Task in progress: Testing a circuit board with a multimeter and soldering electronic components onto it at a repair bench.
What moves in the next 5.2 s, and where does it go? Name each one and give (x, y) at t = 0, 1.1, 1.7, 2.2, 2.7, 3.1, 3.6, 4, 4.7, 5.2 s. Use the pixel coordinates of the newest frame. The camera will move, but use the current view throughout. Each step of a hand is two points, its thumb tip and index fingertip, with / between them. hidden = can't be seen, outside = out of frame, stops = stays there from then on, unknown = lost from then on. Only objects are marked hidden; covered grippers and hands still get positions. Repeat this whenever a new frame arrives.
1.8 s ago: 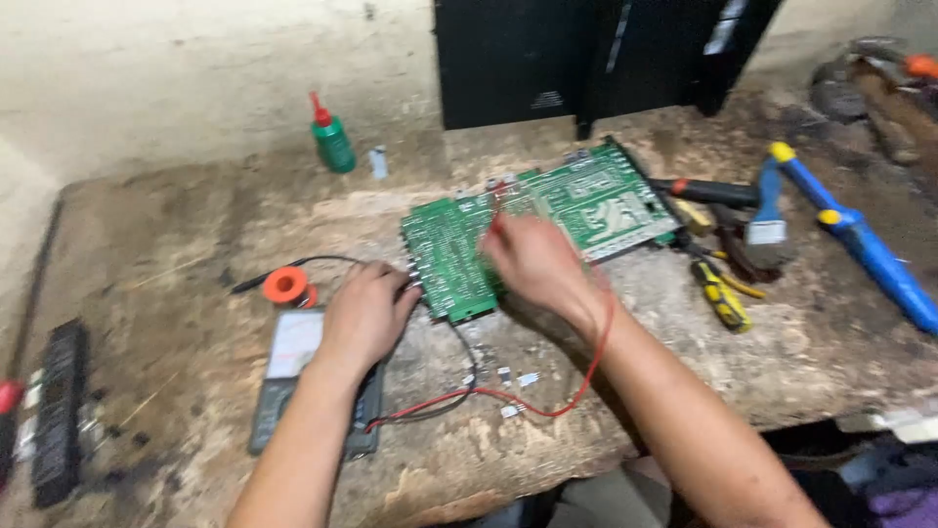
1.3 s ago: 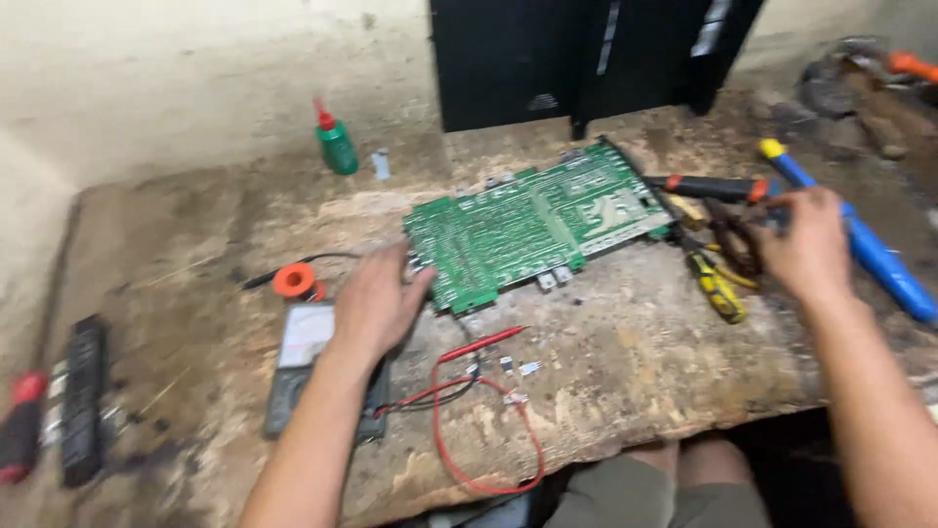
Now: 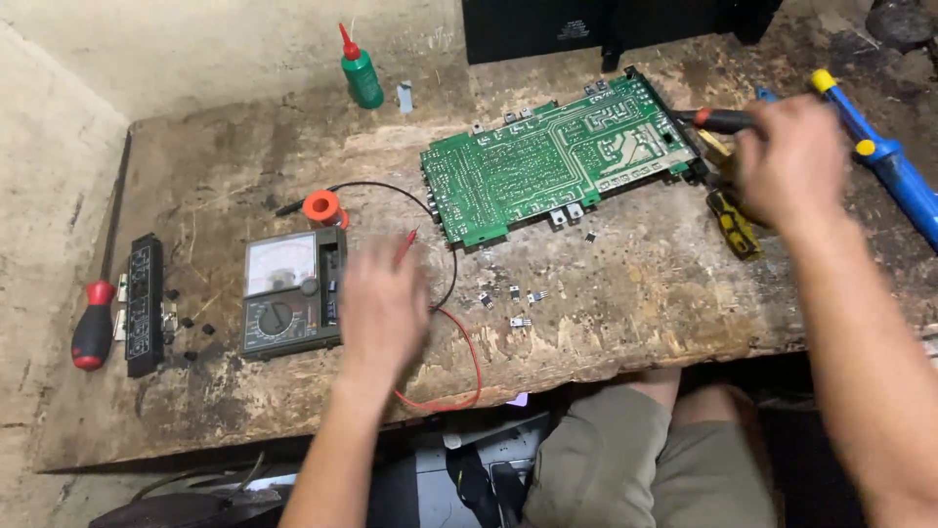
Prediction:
red multimeter probe: (405, 246) (436, 287) stops
small transistor: hidden (575, 271) (479, 276) (543, 225) (630, 296) (614, 299) (608, 300) (604, 292) (587, 271) (552, 270)
dark-handled long-nose pliers: (766, 168) (766, 168) (799, 188) (834, 208) (697, 340) (687, 338) (683, 341) (672, 328) (661, 297) (822, 196)
blue paintbrush: (767, 97) (808, 144) stops
left hand: (422, 277)/(423, 255) (579, 280)/(580, 265) (475, 288)/(477, 273) (533, 237)/(542, 228) (633, 310)/(624, 297) (621, 312)/(609, 299) (616, 315)/(601, 302) (611, 306)/(598, 301) (589, 283)/(582, 274) (551, 285)/(546, 270)
right hand: (740, 141)/(750, 118) (603, 255)/(592, 267) (736, 162)/(760, 152) (857, 226)/(840, 234) (702, 377)/(699, 347) (692, 376)/(698, 354) (685, 376)/(693, 357) (670, 364)/(700, 343) (665, 337)/(688, 313) (687, 195)/(697, 143)

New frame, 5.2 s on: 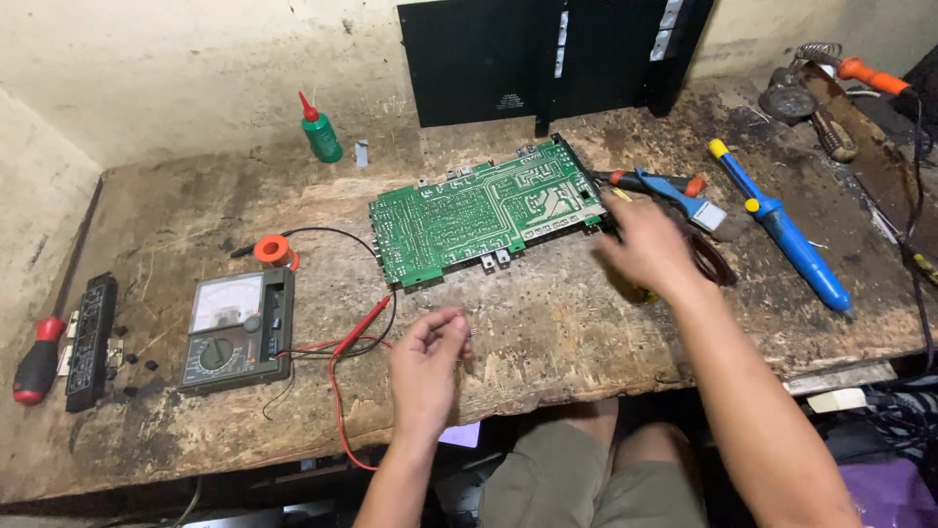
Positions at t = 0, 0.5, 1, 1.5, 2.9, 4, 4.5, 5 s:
green circuit board: (487, 211) (472, 242) (471, 247) (473, 243) (471, 241) (463, 209) (467, 203) (470, 197)
small transistor: (463, 312) (553, 299) (556, 292) (559, 289) (559, 281) (558, 213) (558, 189) (559, 188)
left hand: (461, 326)/(460, 313) (551, 306)/(544, 300) (555, 298)/(551, 294) (555, 292)/(551, 290) (558, 289)/(552, 283) (567, 225)/(559, 211) (569, 198)/(558, 187) (571, 195)/(559, 187)
right hand: (594, 246)/(601, 203) (591, 290)/(589, 273) (582, 297)/(583, 283) (582, 295)/(584, 282) (581, 287)/(586, 273) (585, 202)/(590, 201) unknown

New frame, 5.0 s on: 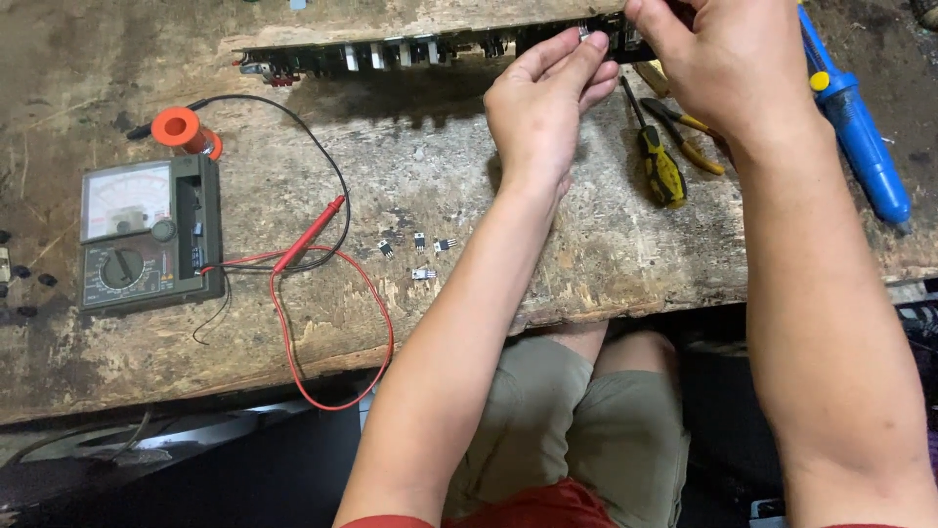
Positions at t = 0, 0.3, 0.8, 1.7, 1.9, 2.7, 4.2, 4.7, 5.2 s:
green circuit board: (447, 47) (445, 48) (437, 61) (447, 114) (446, 114) (439, 124) stops
small transistor: (583, 32) (585, 33) (578, 53) (554, 186) (556, 186) (554, 189) stops
orange and black utility knife: (708, 41) (708, 41) (708, 41) (708, 41) (708, 41) (678, 34) (675, 178) (679, 185) (684, 207)
left hand: (604, 43)/(582, 33) (605, 39)/(585, 32) (591, 70)/(580, 54) (556, 191)/(545, 186) (559, 192)/(548, 187) (556, 195)/(550, 187) (550, 200)/(544, 196) stops
right hand: (638, 1)/(664, 23) (637, 4)/(658, 16) (623, 36)/(631, 40) (582, 199)/(590, 177) (580, 194)/(573, 173) (700, 59)/(704, 17) (576, 184)/(582, 188) (576, 182)/(583, 193) (570, 180)/(579, 186)

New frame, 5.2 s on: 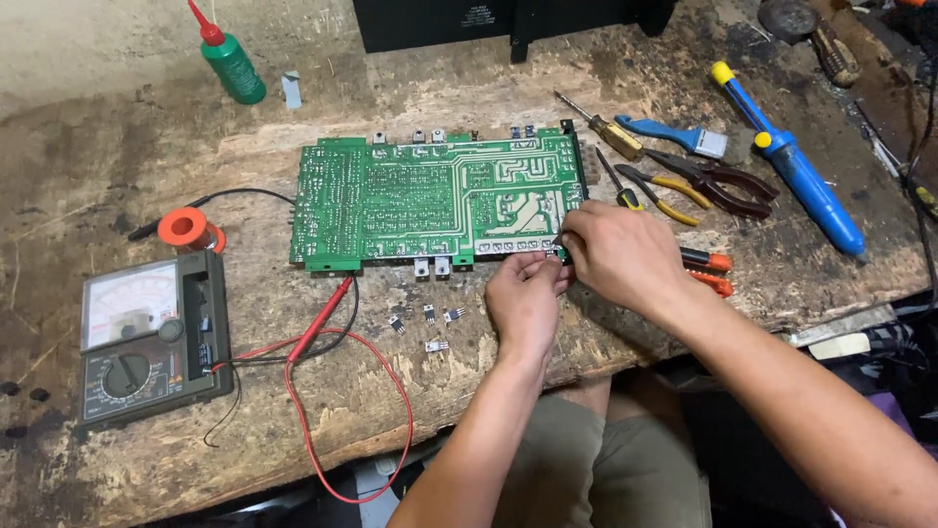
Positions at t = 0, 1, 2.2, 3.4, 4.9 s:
orange and black utility knife: (679, 260) (672, 245) (671, 255) (654, 251) (646, 188)
left hand: (556, 262)/(547, 256) (553, 264)/(546, 258) (552, 264)/(543, 257) (528, 257)/(540, 257) (530, 254)/(538, 256)
right hand: (568, 241)/(577, 246) (569, 242)/(569, 245) (562, 246)/(567, 246) (550, 240)/(558, 252) (558, 237)/(558, 237)

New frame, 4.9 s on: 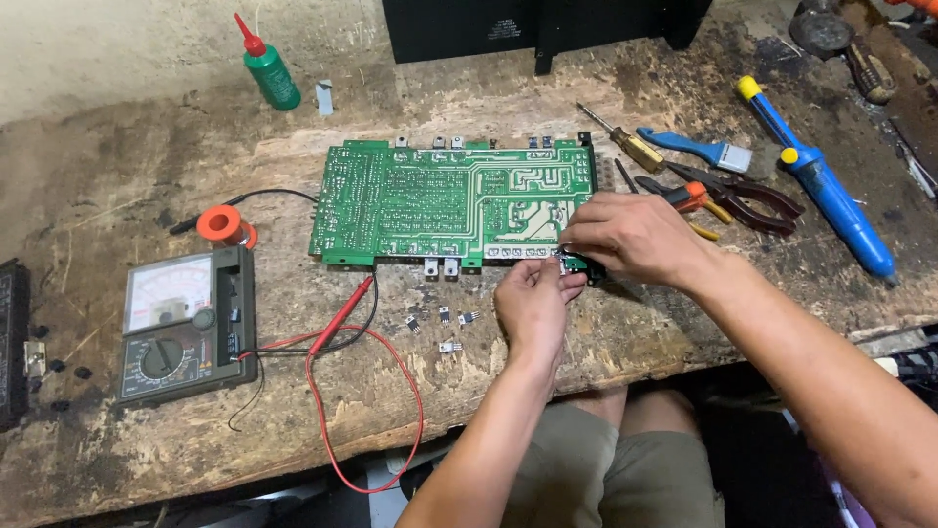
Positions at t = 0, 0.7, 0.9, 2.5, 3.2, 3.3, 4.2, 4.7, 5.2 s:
orange and black utility knife: (667, 202) (666, 210) (665, 203) hidden (739, 205) stops
orange soldering iron: outside outside outside outside outside (889, 10) (727, 137) (644, 202) (610, 196)
orange solder spool: (224, 227) (224, 227) (224, 227) (224, 227) (224, 227) (224, 227) (250, 187) (542, 264) (499, 284)
left hand: (549, 263)/(557, 266) (546, 262)/(555, 263) (547, 262)/(555, 263) (562, 269)/(555, 263) (536, 303)/(526, 284) (493, 301)/(485, 271) (264, 190)/(237, 159) (536, 266)/(550, 239) (527, 265)/(537, 262)
right hand: (577, 247)/(578, 248) (562, 239)/(572, 241) (568, 239)/(576, 243) (641, 184)/(637, 174) (864, 4)/(812, 34) outside unknown

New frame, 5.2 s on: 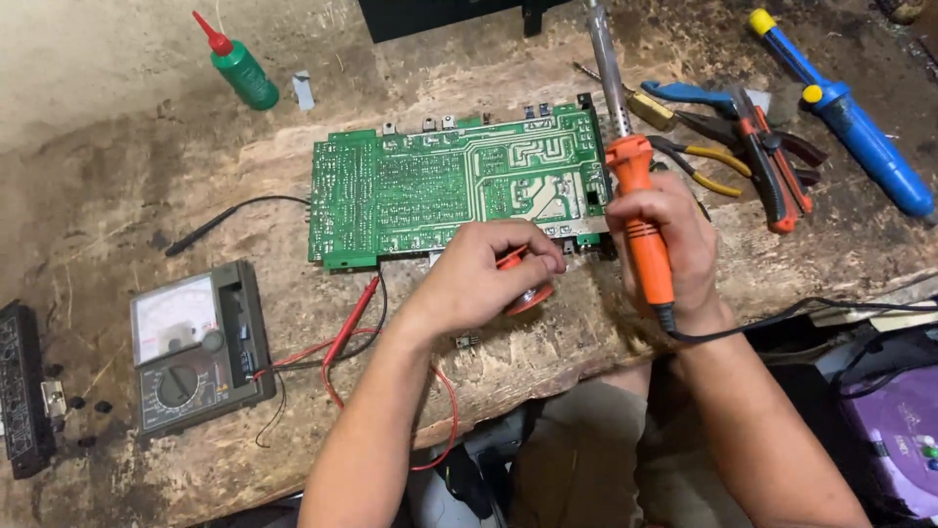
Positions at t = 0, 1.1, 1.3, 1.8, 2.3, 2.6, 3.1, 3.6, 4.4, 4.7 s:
orange soldering iron: (632, 169) (666, 253) (690, 298) (673, 316) (658, 322) (643, 328) (661, 331) (675, 333) (661, 323) (664, 322)
orange solder spool: (523, 282) (537, 264) (542, 261) (539, 258) (540, 259) (541, 261) (308, 284) (285, 308) stops
left hand: (552, 259)/(562, 255) (559, 255)/(567, 260) (549, 243)/(554, 234) (543, 242)/(545, 233) (543, 240)/(546, 231) (544, 240)/(550, 229) (342, 253)/(281, 258) (560, 258)/(555, 251) (566, 247)/(568, 263) (565, 247)/(573, 275)
right hand: (612, 212)/(617, 212) (650, 295)/(657, 274) (717, 326)/(719, 296) (702, 344)/(701, 320) (681, 352)/(682, 331) (663, 360)/(661, 340) (662, 358)/(664, 331) (698, 355)/(696, 329) (685, 342)/(686, 316) (689, 343)/(690, 318)

